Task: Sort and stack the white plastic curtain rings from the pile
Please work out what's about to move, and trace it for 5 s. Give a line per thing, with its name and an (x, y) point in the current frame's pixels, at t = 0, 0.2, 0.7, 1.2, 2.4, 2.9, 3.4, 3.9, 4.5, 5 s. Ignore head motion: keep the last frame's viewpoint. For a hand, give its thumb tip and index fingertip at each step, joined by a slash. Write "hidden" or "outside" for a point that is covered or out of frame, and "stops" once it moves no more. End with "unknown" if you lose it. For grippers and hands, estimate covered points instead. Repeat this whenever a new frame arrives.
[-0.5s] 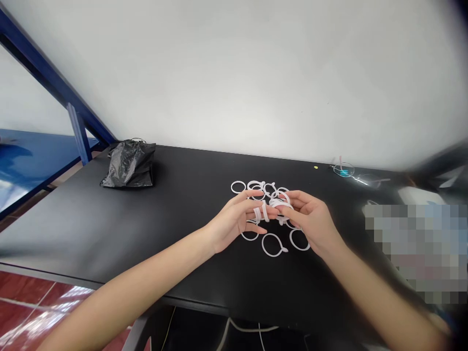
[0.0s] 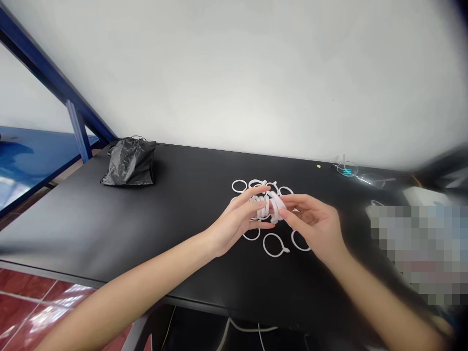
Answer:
bunch of white curtain rings: (271, 207) (269, 208) (269, 208) (267, 215) (265, 213) (279, 231) (278, 226) (281, 222) (274, 215) (267, 220)
left hand: (267, 201)/(273, 189) (268, 201)/(275, 189) (268, 203)/(282, 196) (269, 202)/(284, 206) (288, 259)/(304, 240) (294, 289)/(294, 265) (292, 258)/(311, 276) (279, 228)/(274, 243) (277, 234)/(271, 200) (250, 222)/(263, 204)
right hand: (279, 210)/(280, 200) (282, 207)/(283, 202) (284, 210)/(285, 209) (282, 212)/(285, 212) (291, 225)/(266, 208) (269, 233)/(258, 218) (300, 232)/(264, 220) (284, 235)/(292, 241) (270, 228)/(268, 210) (259, 242)/(266, 206)

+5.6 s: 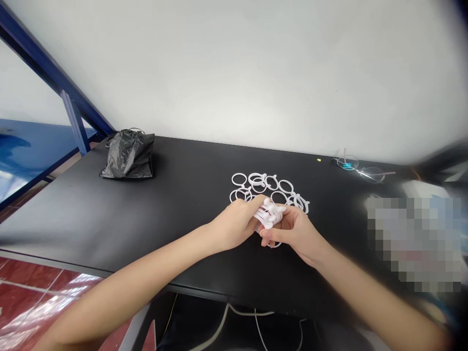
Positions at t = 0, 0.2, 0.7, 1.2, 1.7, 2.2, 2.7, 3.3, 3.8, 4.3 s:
bunch of white curtain rings: (269, 214) (274, 222) (271, 222) (272, 223) (273, 228) (273, 226) (273, 226) (269, 224) stops
left hand: (260, 216)/(272, 213) (262, 224)/(276, 216) (262, 220)/(273, 213) (259, 221)/(281, 199) (259, 227)/(293, 203) (264, 227)/(286, 207) (263, 225)/(274, 217) (262, 222)/(265, 218) (262, 227)/(270, 213) (263, 227)/(266, 216)
right hand: (259, 236)/(262, 225) (255, 238)/(261, 242) (263, 220)/(260, 242) (261, 231)/(260, 241) (259, 229)/(261, 245) (262, 251)/(256, 245) (276, 239)/(259, 241) (272, 216)/(264, 239) (259, 249)/(258, 246) (264, 226)/(257, 246)

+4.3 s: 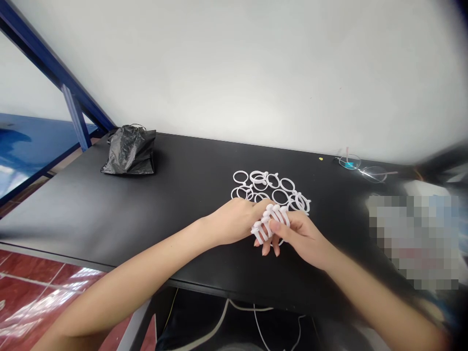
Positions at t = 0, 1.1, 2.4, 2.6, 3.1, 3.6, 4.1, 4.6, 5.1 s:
bunch of white curtain rings: (270, 222) (265, 224) (258, 225) (258, 223) (260, 221) (266, 220) (267, 225) (268, 219) (266, 217)
left hand: (264, 224)/(267, 214) (265, 218)/(272, 207) (258, 216)/(253, 219) (260, 218)/(254, 219) (263, 219)/(258, 219) (267, 229)/(277, 204) (269, 230)/(274, 228) (267, 225)/(279, 210) (260, 220)/(257, 221)
right hand: (266, 223)/(258, 243) (270, 221)/(270, 235) (267, 226)/(276, 245) (269, 225)/(273, 240) (268, 229)/(279, 244) (259, 232)/(258, 241) (263, 239)/(260, 255) (256, 242)/(255, 236) (257, 239)/(257, 244)

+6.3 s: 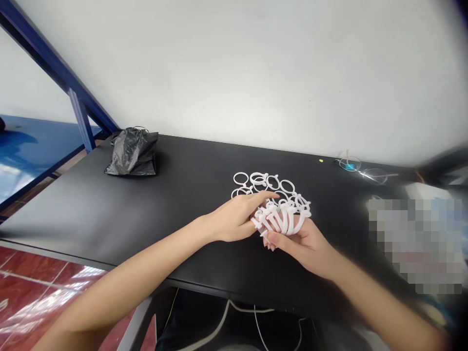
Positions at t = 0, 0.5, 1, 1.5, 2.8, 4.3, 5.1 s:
bunch of white curtain rings: (278, 218) (274, 223) (273, 226) (210, 187) (194, 180) stops
bunch of white curtain rings: hidden hidden hidden hidden hidden (288, 197) (262, 202)
left hand: (265, 220)/(279, 205) (264, 226)/(285, 215) (263, 225)/(275, 220) (211, 188)/(208, 191) (193, 172)/(198, 164) (245, 200)/(247, 184) (259, 198)/(270, 186)
right hand: (267, 236)/(267, 245) (265, 246)/(270, 252) (263, 252)/(270, 252) (287, 202)/(282, 191) (305, 214)/(307, 206) (294, 195)/(296, 187) (280, 210)/(280, 203)

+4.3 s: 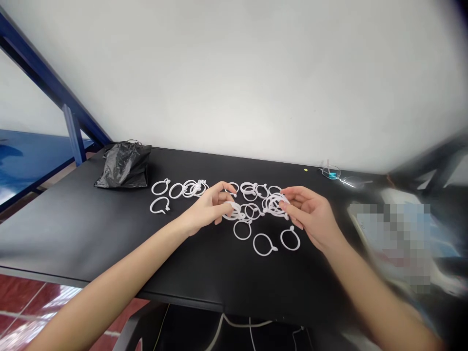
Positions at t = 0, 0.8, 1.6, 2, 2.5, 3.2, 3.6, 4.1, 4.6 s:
bunch of white curtain rings: (273, 205) (250, 210) (267, 235) (265, 234) (261, 231) (255, 234) (256, 239) (252, 234) (253, 240)
left hand: (234, 209)/(236, 194) (246, 206)/(257, 194) (275, 282)/(282, 272) (279, 281)/(289, 269) (268, 269)/(263, 276) (248, 236)/(262, 221) (253, 237)/(258, 227) (253, 236)/(258, 228) (259, 245)/(258, 240)
right hand: (279, 202)/(281, 195) (266, 218)/(266, 210) (258, 225)/(249, 220) (256, 225)/(248, 216) (269, 252)/(253, 220) (249, 261)/(251, 251) (243, 241)/(247, 257) (246, 254)/(246, 262) (246, 264)/(245, 272)

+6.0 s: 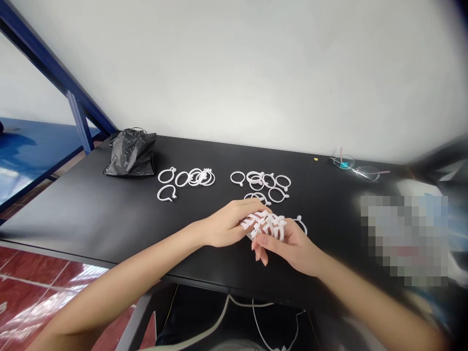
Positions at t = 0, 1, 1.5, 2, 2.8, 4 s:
bunch of white curtain rings: (263, 225) (187, 183) (186, 194) stops
bunch of white curtain rings: hidden hidden hidden (252, 211) (266, 212) (259, 201)
left hand: (252, 224)/(272, 219) (188, 185)/(190, 175) (192, 183)/(193, 169) (248, 216)/(260, 206) (259, 198)/(260, 192) (254, 185)/(265, 181)
right hand: (256, 237)/(255, 252) (290, 189)/(285, 189) (302, 183)/(300, 182) (290, 221)/(294, 223) (273, 207)/(271, 209) (277, 201)/(276, 204)

